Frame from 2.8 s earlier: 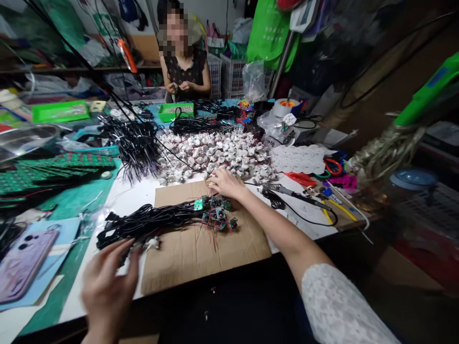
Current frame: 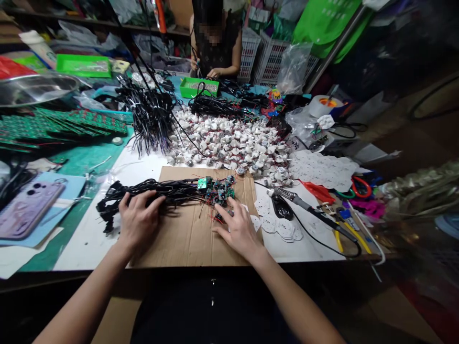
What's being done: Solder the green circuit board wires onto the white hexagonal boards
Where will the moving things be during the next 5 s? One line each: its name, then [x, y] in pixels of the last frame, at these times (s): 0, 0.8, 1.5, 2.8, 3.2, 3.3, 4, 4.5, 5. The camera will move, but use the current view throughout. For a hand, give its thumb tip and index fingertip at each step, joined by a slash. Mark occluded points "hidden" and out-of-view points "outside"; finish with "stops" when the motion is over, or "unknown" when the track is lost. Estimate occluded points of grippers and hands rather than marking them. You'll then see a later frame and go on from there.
soldering iron: [303, 204] [303, 204] [342, 240] [310, 240] [303, 246] [300, 246] [278, 251] [262, 254] [263, 255]
black cable with green circuit board: hidden [219, 195] [205, 203] [209, 229] [207, 227] [207, 228] [207, 230] [205, 229] [207, 234]
left hand: [156, 209]/[164, 200] [165, 221]/[168, 211] [198, 211]/[200, 197] [222, 240]/[225, 245] [220, 232]/[216, 241] [221, 234]/[217, 241] [226, 225]/[222, 229] [223, 224]/[219, 228] [217, 240]/[216, 237]
right hand: [221, 223]/[218, 207] [273, 215]/[271, 211] [326, 223]/[320, 212] [294, 221]/[292, 214] [286, 228]/[284, 220] [284, 228]/[281, 220] [267, 240]/[264, 230] [252, 244]/[248, 235] [252, 244]/[248, 235]

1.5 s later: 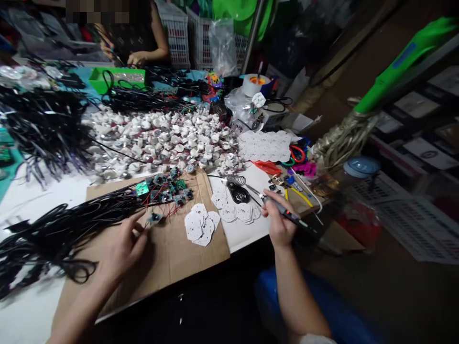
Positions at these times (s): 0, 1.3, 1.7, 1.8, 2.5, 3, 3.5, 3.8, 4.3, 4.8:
soldering iron: [283, 210] [260, 219] [253, 229] [250, 229] [232, 243] [219, 251] stops
black cable with green circuit board: [155, 219] [164, 247] [159, 246] [159, 247] [161, 248] [160, 248] [163, 252] [162, 250] [160, 253] [162, 247]
left hand: [146, 231]/[146, 213] [180, 253]/[186, 255] [177, 245]/[173, 257] [178, 247]/[174, 257] [183, 234]/[180, 240] [180, 234]/[177, 240] [177, 253]/[175, 251] [174, 244]/[175, 248] [176, 243]/[175, 245] [180, 234]/[178, 239]
right hand: [267, 200]/[263, 190] [245, 206]/[242, 200] [237, 216]/[234, 209] [235, 217]/[232, 211] [222, 236]/[217, 227] [209, 245]/[204, 238] stops

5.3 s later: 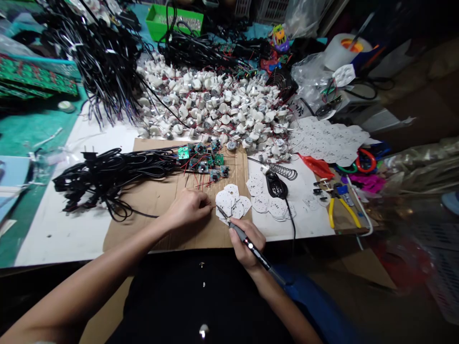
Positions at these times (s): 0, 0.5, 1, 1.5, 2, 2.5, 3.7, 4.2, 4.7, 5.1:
soldering iron: [245, 239] [250, 240] [250, 237] [251, 237] [251, 238] [251, 237] [255, 237] [258, 235] stops
black cable with green circuit board: [191, 212] [191, 212] [193, 213] [195, 213] [194, 213] [194, 214] [194, 211] [197, 204] stops
left hand: [207, 206]/[205, 210] [208, 206]/[207, 209] [211, 216]/[210, 211] [212, 209]/[208, 210] [213, 209]/[211, 211] [213, 206]/[209, 209] [212, 204]/[210, 207] [225, 155]/[225, 158] [248, 134]/[241, 135] [235, 139]/[235, 143]
right hand: [234, 229]/[230, 220] [238, 229]/[235, 219] [240, 228]/[237, 219] [241, 228]/[238, 219] [240, 228]/[237, 218] [240, 228]/[237, 220] [245, 229]/[242, 219] [253, 233]/[250, 219] stops

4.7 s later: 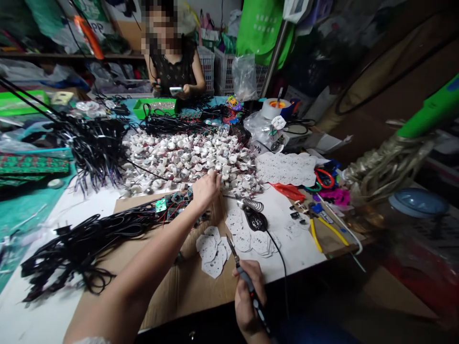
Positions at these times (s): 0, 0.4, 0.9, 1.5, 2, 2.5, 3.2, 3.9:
soldering iron: [246, 279] [245, 281] [245, 281] [243, 283] [238, 284] [233, 294] [233, 294] [238, 294]
black cable with green circuit board: [179, 257] [179, 257] [179, 257] [174, 267] [173, 268] [178, 269] stops
left hand: [219, 177]/[215, 178] [209, 184]/[211, 186] [169, 236]/[171, 222] [188, 252]/[187, 257] [188, 250]/[186, 256] [196, 261]/[195, 266] stops
right hand: [242, 282]/[239, 264] [241, 282]/[237, 264] [239, 281]/[236, 264] [236, 279]/[230, 263] [230, 279]/[225, 264] [225, 286]/[217, 273] [224, 285]/[216, 274] [230, 283]/[221, 273]

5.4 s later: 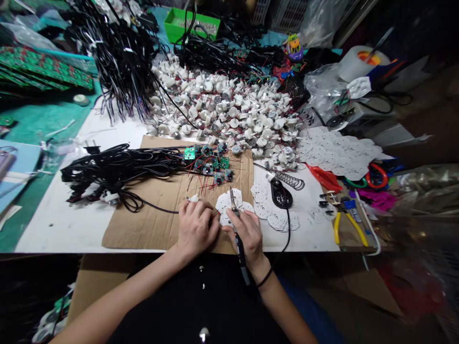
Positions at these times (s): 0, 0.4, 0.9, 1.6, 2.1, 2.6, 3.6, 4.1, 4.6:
soldering iron: [239, 239] [255, 250] [252, 251] [255, 250] [249, 247] [246, 243] [251, 227] [262, 235] [270, 237]
black cable with green circuit board: [199, 217] [199, 217] [199, 217] [199, 218] [189, 221] [184, 240] stops
black cable with green circuit board: hidden hidden hidden hidden hidden hidden [198, 165] [203, 151] [214, 203]
white hexagonal board: [227, 219] [227, 219] [227, 219] [227, 219] [214, 216] [210, 229] stops
left hand: [215, 214]/[214, 219] [215, 213]/[214, 218] [215, 213]/[214, 218] [215, 213]/[214, 218] [202, 220]/[198, 226] [195, 223]/[201, 212] [178, 175]/[184, 170] [164, 156]/[162, 159] [181, 194]/[179, 195]
right hand: [224, 225]/[227, 209] [244, 240]/[239, 224] [240, 239]/[234, 230] [244, 241]/[240, 228] [234, 233]/[240, 218] [238, 229]/[236, 218] [241, 215]/[240, 206] [251, 223]/[250, 212] [260, 226]/[261, 211]

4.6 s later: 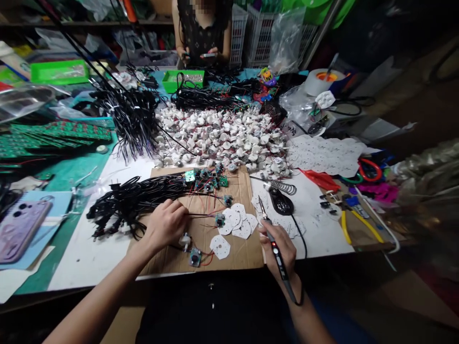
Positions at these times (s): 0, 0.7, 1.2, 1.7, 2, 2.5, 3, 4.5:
soldering iron: [273, 245] [309, 252] [295, 242] [293, 241] [277, 257] [250, 261] [247, 261] [254, 258]
black cable with green circuit board: [219, 220] [221, 220] [222, 219] [205, 221] [201, 226] [201, 225] [202, 225] [204, 229]
left hand: [188, 215]/[186, 217] [209, 233]/[213, 233] [211, 219]/[212, 219] [215, 221]/[211, 222] [211, 223]/[209, 227] [210, 223]/[210, 227] [209, 224]/[210, 228] [217, 229]/[219, 232]
right hand: [263, 236]/[260, 220] [297, 231]/[294, 219] [284, 217]/[282, 208] [285, 218]/[283, 209] [264, 237]/[260, 224] [238, 248]/[231, 238] [235, 247]/[227, 237] [242, 248]/[238, 236]

